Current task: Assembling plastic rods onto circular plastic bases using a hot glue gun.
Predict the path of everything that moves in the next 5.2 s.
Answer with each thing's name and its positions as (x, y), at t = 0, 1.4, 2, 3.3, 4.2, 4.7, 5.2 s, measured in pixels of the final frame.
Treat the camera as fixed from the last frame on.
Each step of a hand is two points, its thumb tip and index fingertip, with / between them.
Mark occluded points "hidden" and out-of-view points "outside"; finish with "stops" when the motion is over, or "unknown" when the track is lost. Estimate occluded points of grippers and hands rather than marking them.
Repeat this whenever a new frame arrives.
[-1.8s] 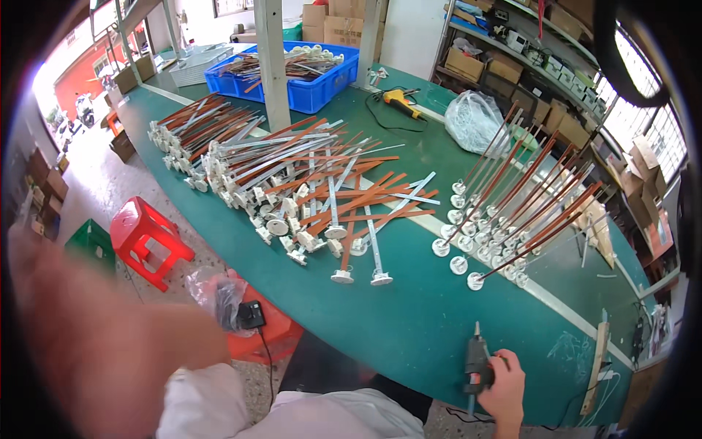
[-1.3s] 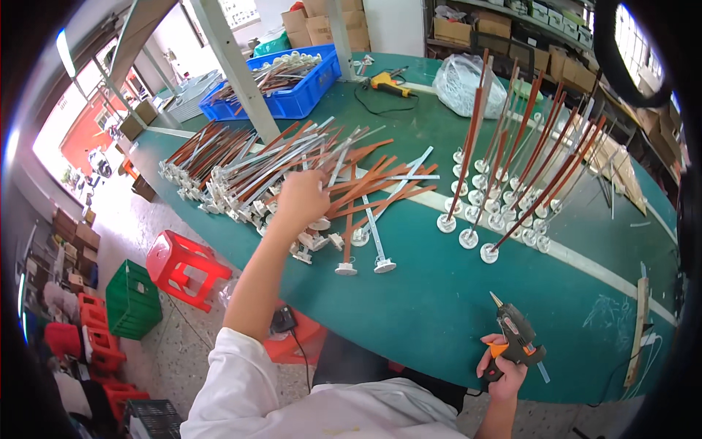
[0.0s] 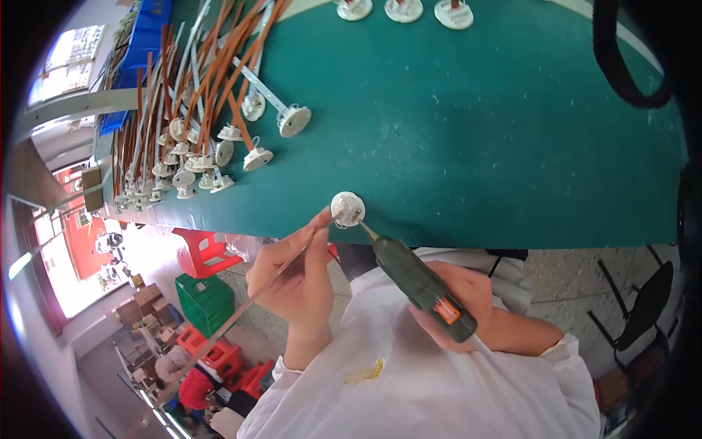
dark hot glue gun with orange trigger: (419, 283) (400, 279) (398, 280) (407, 264) (407, 259) (407, 264) (403, 267)
brown and white strip on round base: (254, 296) (240, 273) (238, 271) (206, 287) (208, 265) (213, 267) (211, 274)
left hand: (318, 224)/(309, 230) (318, 221)/(304, 228) (318, 219)/(306, 225) (320, 233)/(319, 220) (324, 209)/(307, 207) stops
right hand: (417, 306)/(416, 281) (400, 300)/(403, 278) (404, 297)/(413, 284) (404, 288)/(411, 276) (407, 281)/(414, 276) (404, 287)/(419, 282) (403, 288)/(411, 282)

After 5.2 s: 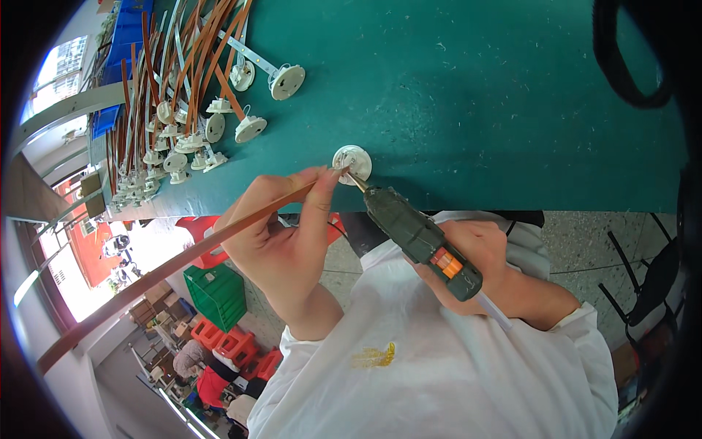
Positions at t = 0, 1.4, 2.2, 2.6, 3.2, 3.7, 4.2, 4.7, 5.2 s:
dark hot glue gun with orange trigger: (418, 236) (405, 244) (649, 117) (637, 107) (637, 100) (636, 99) (554, 205) (411, 255) (408, 250)
brown and white strip on round base: (192, 254) (179, 255) hidden outside (335, 2) stops
brown and white strip on round base: hidden hidden hidden hidden (162, 73) (132, 107) (135, 214) (184, 257) (206, 274)
left hand: (326, 176)/(309, 174) (330, 168)/(319, 177) outside outside (166, 94)/(162, 98) (134, 126)/(137, 124) (146, 213)/(144, 201) (293, 202)/(269, 195) (317, 197)/(300, 191)
right hand: (419, 259)/(428, 251) (430, 270)/(430, 247) (639, 133)/(631, 112) (627, 129)/(619, 110) (629, 118)/(617, 103) (627, 120)/(617, 103) (519, 242)/(520, 202) (426, 276)/(422, 253) (422, 270)/(425, 253)

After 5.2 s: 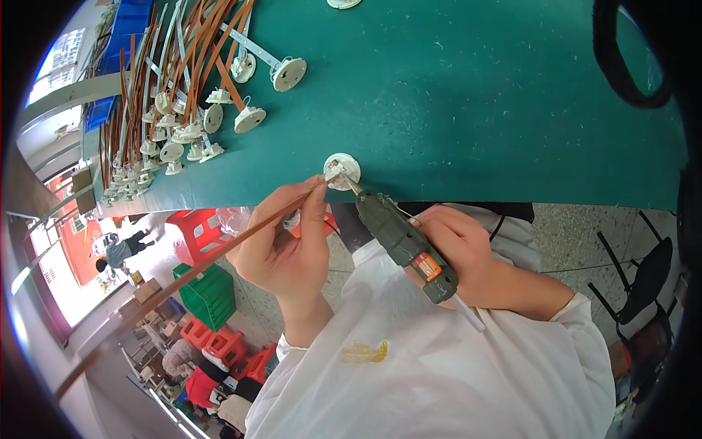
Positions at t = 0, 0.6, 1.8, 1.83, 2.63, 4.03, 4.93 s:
dark hot glue gun with orange trigger: (401, 241) (400, 241) (400, 240) (400, 240) (405, 227) (418, 232) (401, 230)
brown and white strip on round base: (203, 261) (196, 264) (199, 276) (195, 276) (189, 240) (181, 249) (184, 245)
left hand: (314, 186)/(299, 179) (315, 184)/(302, 177) (320, 184)/(309, 182) (320, 184)/(309, 182) (307, 187)/(304, 175) (306, 191)/(312, 175) (319, 174)/(318, 166)

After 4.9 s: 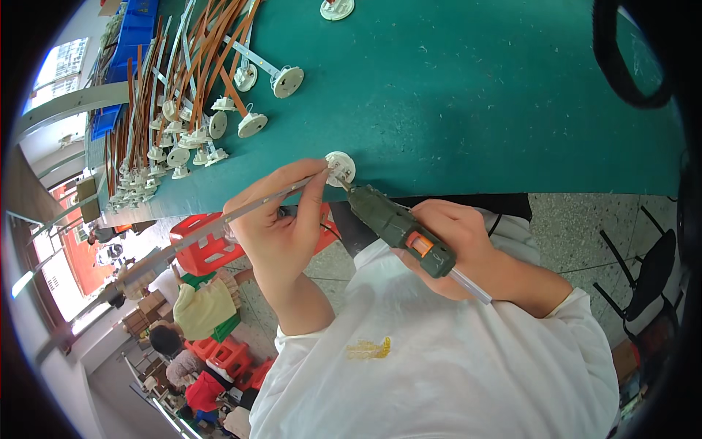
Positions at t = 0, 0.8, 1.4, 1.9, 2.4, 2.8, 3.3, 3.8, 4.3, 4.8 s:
dark hot glue gun with orange trigger: (397, 226) (391, 232) (389, 234) (390, 233) (386, 234) (390, 231) (387, 232) (404, 245) (609, 110) (600, 111)
brown and white strip on round base: (189, 239) (182, 237) (181, 246) (180, 247) (176, 248) (177, 251) (222, 252) (149, 208) outside hidden
left hand: (317, 174)/(315, 166) (318, 172)/(316, 161) (318, 172)/(315, 163) (318, 172)/(317, 162) (319, 171)/(317, 163) (319, 172)/(317, 166) (306, 189)/(316, 170) (292, 165)/(287, 153) (327, 9)/(322, 0) outside
right hand: (404, 252)/(410, 233) (407, 249)/(412, 232) (409, 248)/(410, 229) (408, 247)/(409, 232) (403, 249)/(407, 233) (405, 247)/(410, 232) (404, 249)/(411, 235) (421, 267)/(425, 247) (610, 141)/(591, 133) (599, 147)/(579, 135)

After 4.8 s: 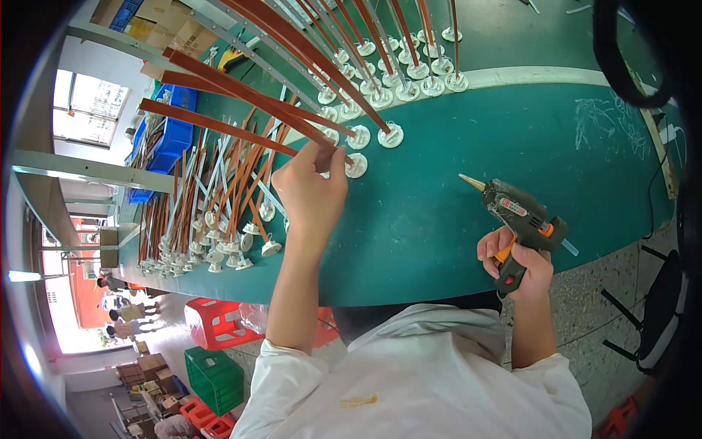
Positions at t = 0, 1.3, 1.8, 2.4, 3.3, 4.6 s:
dark hot glue gun with orange trigger: (521, 215) (513, 207) (519, 194) (520, 197) stops
brown and white strip on round base: (263, 103) (283, 113) stops
brown and white strip on round base: (272, 197) (272, 197) (272, 197) (287, 186) (260, 187) (229, 192)
left hand: (340, 151)/(334, 150) (251, 220)/(241, 228) (247, 217)/(243, 219) (279, 179)/(273, 186) (263, 183)/(268, 183) (238, 188)/(242, 189)
right hand: (520, 246)/(503, 242) (510, 239)/(498, 231) (522, 219)/(509, 217) (519, 219)/(506, 220) (522, 212)/(510, 214) (527, 218)/(513, 218)

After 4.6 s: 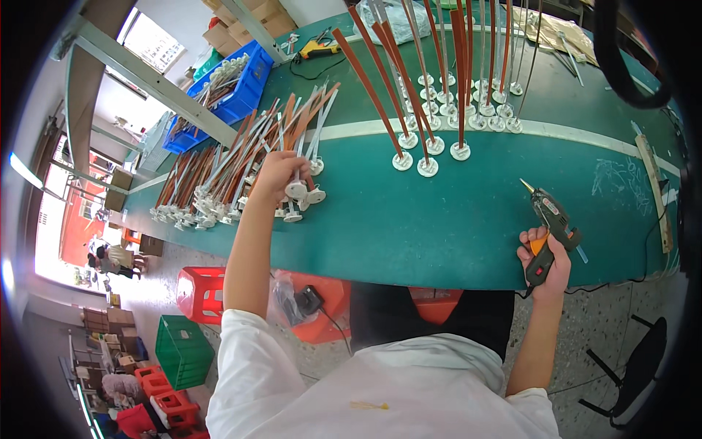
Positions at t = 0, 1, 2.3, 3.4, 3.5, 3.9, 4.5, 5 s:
dark hot glue gun with orange trigger: (553, 217) (555, 225) (401, 323) (403, 321) (403, 322) (398, 322) (411, 320) (413, 313)
brown and white strip on round base: (297, 159) (243, 157) (311, 259) (302, 264) (302, 263) (301, 263) (321, 251) (301, 230)
left hand: (306, 158)/(308, 161) (277, 195)/(280, 191) (371, 261)/(363, 258) (371, 265)/(364, 262) (371, 265)/(364, 262) (370, 265)/(365, 262) (366, 261)/(366, 250) (376, 253)/(372, 245)
right hand: (552, 234)/(541, 234) (549, 241)/(539, 241) (403, 338)/(414, 320) (406, 337)/(414, 321) (405, 336)/(416, 324) (402, 338)/(410, 324) (411, 337)/(418, 326) (414, 330)/(423, 316)

